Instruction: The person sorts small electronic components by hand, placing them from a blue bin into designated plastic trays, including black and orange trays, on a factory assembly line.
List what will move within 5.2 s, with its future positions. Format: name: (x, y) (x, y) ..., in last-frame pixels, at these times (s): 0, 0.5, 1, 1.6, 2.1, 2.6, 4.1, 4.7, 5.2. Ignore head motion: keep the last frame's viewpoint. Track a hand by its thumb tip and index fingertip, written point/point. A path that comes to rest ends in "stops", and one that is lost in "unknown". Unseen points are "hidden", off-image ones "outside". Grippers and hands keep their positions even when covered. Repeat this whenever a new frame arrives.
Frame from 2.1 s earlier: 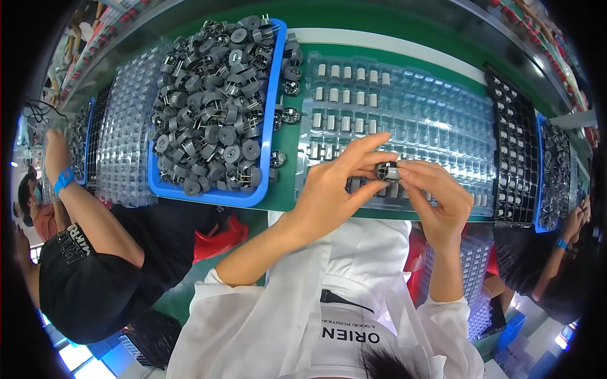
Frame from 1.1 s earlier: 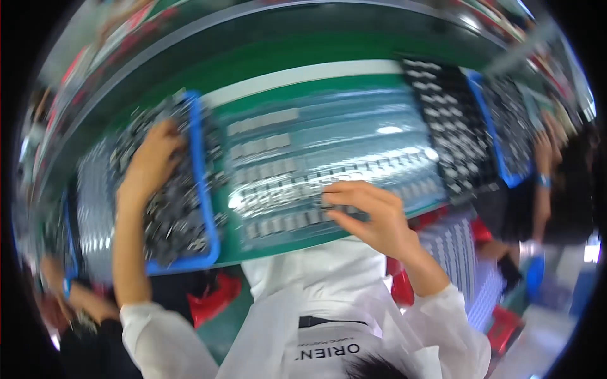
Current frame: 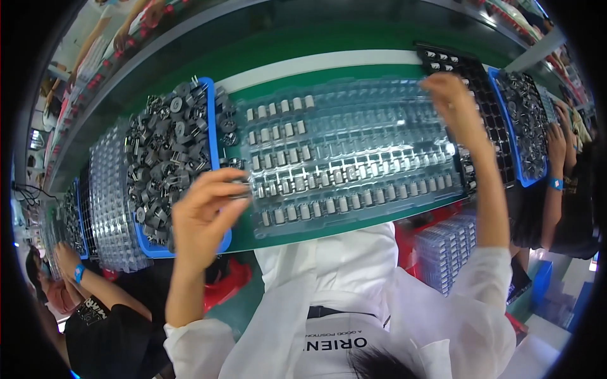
gray round plastic base: (241, 188) (282, 187) (321, 181) (338, 201) (335, 205) (366, 191) hidden hidden hidden
small silver motor: hidden hidden (344, 187) (347, 201) (342, 203) hidden hidden hidden hidden
gray round plastic base: hidden hidden hidden hidden hidden hidden (293, 171) (309, 167) (325, 190)
small silver motor: (309, 101) (309, 101) (309, 101) (309, 101) (309, 101) (309, 101) (312, 98) (311, 102) (335, 193)
left hand: (241, 203)/(243, 186) (283, 195)/(283, 187) (314, 199)/(316, 185) (337, 214)/(330, 169) (334, 218)/(329, 175) (194, 135)/(188, 118) (311, 183)/(308, 160) (312, 182)/(314, 167) (322, 205)/(311, 160)
right hand: (437, 104)/(423, 85) (338, 189)/(341, 177) (352, 191)/(348, 170) (361, 206)/(354, 198) (360, 208)/(352, 203) (369, 205)/(372, 191) (327, 107)/(315, 90) (322, 102)/(319, 98) (355, 198)/(347, 185)

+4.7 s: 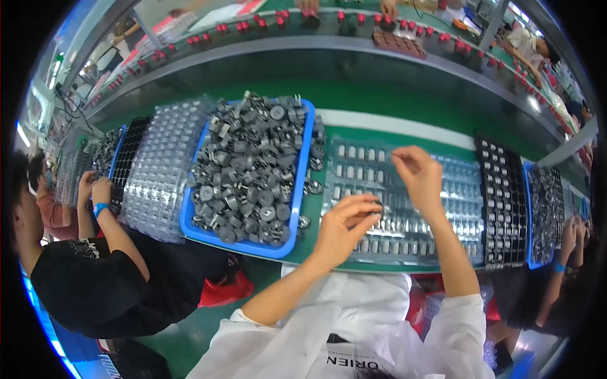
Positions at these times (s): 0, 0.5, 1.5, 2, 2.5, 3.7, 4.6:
gray round plastic base: (376, 208) (387, 229) (390, 236) (383, 232) (460, 226) hidden hidden
small silver motor: (395, 157) (401, 231) (391, 238) (382, 236) hidden hidden hidden
gray round plastic base: hidden hidden hidden hidden (258, 113) (360, 210) (381, 233)
small silver motor: (377, 195) (377, 195) (377, 195) (377, 195) hidden hidden (393, 234)
left hand: (374, 220)/(379, 209) (379, 241)/(384, 202) (386, 246)/(394, 209) (368, 237)/(377, 205) (256, 121)/(263, 108) (363, 218)/(364, 208) (376, 245)/(380, 208)
right hand: (396, 159)/(395, 155) (406, 241)/(405, 229) (405, 242)/(403, 236) (390, 244)/(393, 231) (459, 235)/(465, 224) (385, 207)/(385, 192) (401, 242)/(402, 229)

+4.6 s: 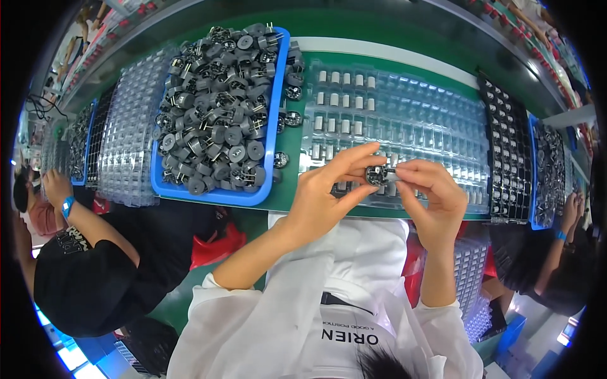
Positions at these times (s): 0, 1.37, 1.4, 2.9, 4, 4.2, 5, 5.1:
gray round plastic base: (376, 174) (383, 183) (383, 183) (410, 185) hidden hidden hidden hidden
gray round plastic base: hidden hidden hidden hidden (264, 95) (330, 150) (375, 170) (380, 172)
left hand: (370, 190)/(374, 144) (379, 195)/(385, 151) (378, 195)/(386, 151) (257, 88)/(268, 73) (252, 99)/(263, 80) (325, 164)/(333, 150) (368, 182)/(375, 173) (371, 186)/(379, 178)
right hand: (400, 186)/(401, 170) (403, 191)/(401, 181) (403, 191)/(402, 181) (404, 199)/(413, 182) (522, 154)/(521, 145) (428, 167)/(426, 146) (403, 183)/(405, 169) (406, 188)/(409, 171)

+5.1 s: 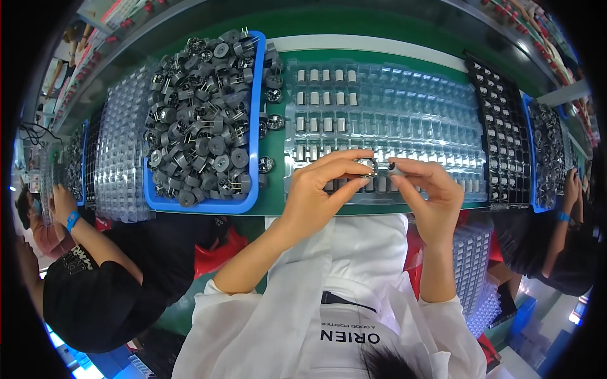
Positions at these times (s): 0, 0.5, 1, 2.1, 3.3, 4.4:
gray round plastic base: (367, 168) (375, 180) (371, 181) (520, 161) hidden hidden
small silver motor: (396, 169) (384, 181) (379, 180) hidden hidden hidden
gray round plastic base: hidden hidden hidden (214, 72) (336, 152) (365, 176)
left hand: (359, 182)/(366, 174) (371, 192)/(370, 153) (368, 196)/(370, 154) (213, 60)/(217, 62) (338, 166)/(339, 153) (357, 190)/(361, 151)
right hand: (395, 181)/(396, 164) (395, 190)/(393, 179) (392, 189)/(389, 180) (518, 166)/(523, 159) (386, 173)/(381, 151) (387, 186)/(388, 167)

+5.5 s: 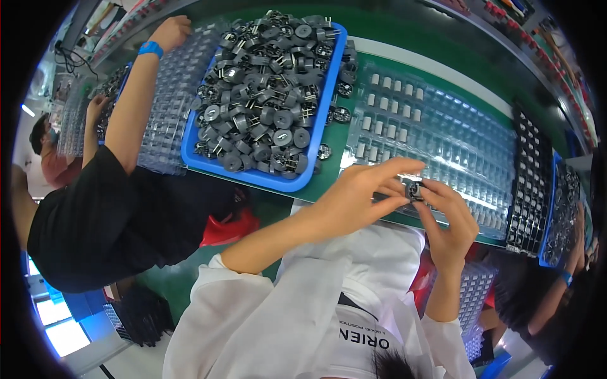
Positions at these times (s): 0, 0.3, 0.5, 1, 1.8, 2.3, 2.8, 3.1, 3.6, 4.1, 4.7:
gray round plastic base: (412, 190) (432, 198) (475, 199) (541, 175) hidden hidden hidden hidden hidden hidden hidden
gray round plastic base: hidden hidden hidden (287, 80) hidden hidden (410, 160) (418, 175) (418, 176) (421, 178) (539, 198)
small silver motor: (417, 115) (417, 115) (417, 115) (417, 115) hidden hidden (439, 167) (430, 178) (427, 177) hidden hidden
left hand: (397, 189)/(412, 158) (292, 104)/(290, 87) (272, 83)/(272, 65) (284, 59)/(291, 63) (397, 159)/(409, 139) (407, 156)/(414, 151) (404, 175)/(415, 159) (410, 187)/(418, 144) (412, 188)/(422, 148) (362, 135)/(382, 113) (267, 60)/(265, 55)
right hand: (418, 208)/(426, 191) (431, 214)/(441, 200) (474, 213)/(485, 202) (539, 179)/(543, 174) (427, 129)/(425, 113) (442, 122)/(443, 114) (438, 181)/(441, 165) (434, 193)/(436, 180) (433, 190)/(434, 180) (425, 197)/(431, 181) (537, 202)/(542, 195)

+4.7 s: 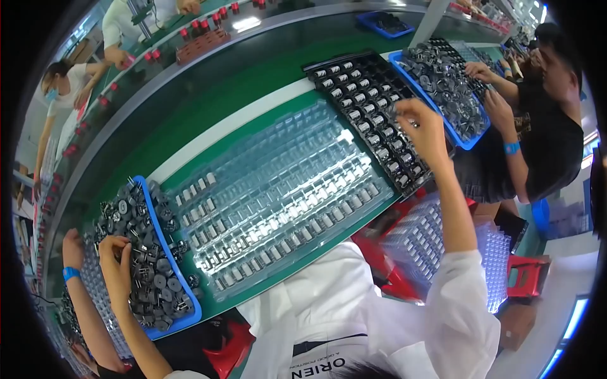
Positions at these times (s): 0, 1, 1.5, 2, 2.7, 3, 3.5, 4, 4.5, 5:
gray round plastic base: hidden (227, 244) (229, 232) (232, 242) (255, 258) (255, 256) (274, 239) (379, 117) (363, 71) hidden
small silver motor: (211, 178) (211, 178) (213, 178) (245, 224) (255, 256) (254, 256) hidden hidden hidden hidden
gray round plastic base: hidden hidden hidden hidden hidden hidden hidden hidden (165, 261) (206, 238)
left hand: (124, 249)/(120, 247) (233, 248)/(229, 238) (237, 239)/(233, 229) (239, 255)/(232, 239) (263, 267)/(234, 237) (262, 267)/(235, 236) (150, 248)/(140, 232) (101, 250)/(101, 244) (144, 255)/(160, 250) (208, 250)/(207, 237)
right hand: (395, 118)/(393, 107) (238, 174)/(223, 170) (219, 177)/(214, 171) (257, 228)/(245, 213) (271, 254)/(260, 253) (273, 253)/(261, 253) (287, 248)/(273, 239) (381, 127)/(380, 114) (366, 76)/(364, 69) (299, 150)/(279, 143)

